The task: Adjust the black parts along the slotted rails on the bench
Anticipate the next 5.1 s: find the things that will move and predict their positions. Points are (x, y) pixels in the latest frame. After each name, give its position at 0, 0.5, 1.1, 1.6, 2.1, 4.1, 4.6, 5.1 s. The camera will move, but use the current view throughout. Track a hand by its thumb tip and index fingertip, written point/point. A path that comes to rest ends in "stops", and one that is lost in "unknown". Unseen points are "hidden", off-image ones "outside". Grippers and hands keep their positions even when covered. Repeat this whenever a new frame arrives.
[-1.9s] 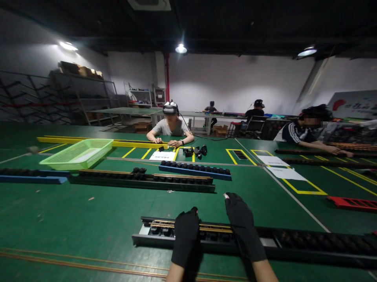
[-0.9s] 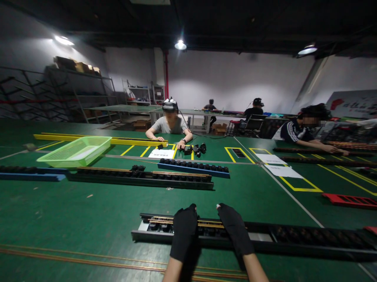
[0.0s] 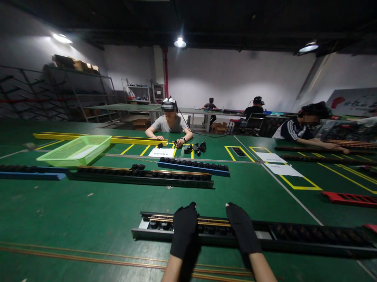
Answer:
right hand: (234, 213)/(225, 207) (231, 212)/(224, 207) (227, 204)/(224, 204) (217, 207)/(213, 204) (219, 213)/(212, 207) (208, 212)/(201, 212) (207, 202)/(201, 198) unknown

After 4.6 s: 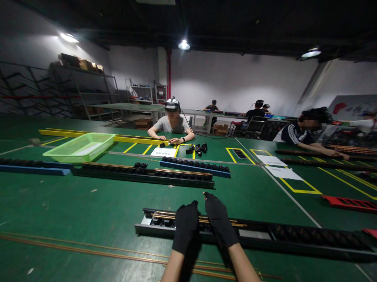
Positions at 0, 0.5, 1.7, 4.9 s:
left hand: (194, 210)/(197, 205) (195, 209)/(196, 206) (195, 209)/(196, 208) (199, 201)/(199, 203)

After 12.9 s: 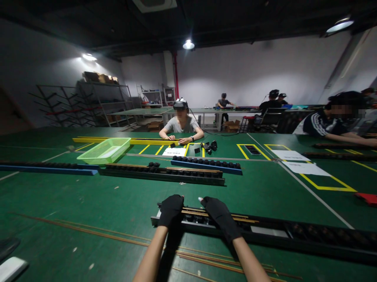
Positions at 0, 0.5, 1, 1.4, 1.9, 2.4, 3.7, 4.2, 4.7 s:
long black slotted rail with black parts and copper rods: (269, 233) (269, 233) (269, 232) (268, 232) (241, 229) (198, 221) (190, 217) (191, 216) (188, 223)
left hand: (182, 201)/(181, 202) (186, 195)/(184, 187) (194, 233)/(200, 202) (192, 228)/(199, 198) (168, 225)/(178, 200) (130, 211)/(140, 201) (153, 219)/(156, 195) (192, 206)/(195, 205) (190, 211)/(190, 213)
right hand: (200, 199)/(202, 204) (202, 237)/(197, 202) (200, 231)/(199, 215) (199, 232)/(199, 215) (171, 230)/(178, 213) (134, 219)/(145, 207) (301, 193)/(290, 184) (315, 220)/(289, 211) (317, 225)/(293, 223)

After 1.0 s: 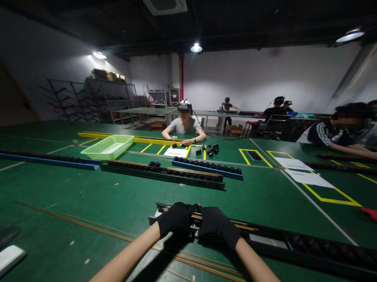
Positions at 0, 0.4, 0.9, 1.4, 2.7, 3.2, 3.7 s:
long black slotted rail with black parts and copper rods: (268, 242) (267, 242) (239, 236) (195, 224) (188, 219) (189, 218) (186, 225)
left hand: (191, 237)/(199, 205) (190, 231)/(198, 201) (165, 226)/(177, 202) (129, 209)/(139, 199) (151, 219)/(155, 195) (190, 209)/(193, 207) (188, 214)/(189, 215)
right hand: (198, 235)/(198, 218) (197, 236)/(198, 218) (168, 231)/(176, 214) (132, 217)/(144, 206) (304, 204)/(293, 194) (317, 233)/(290, 222) (319, 239)/(294, 235)

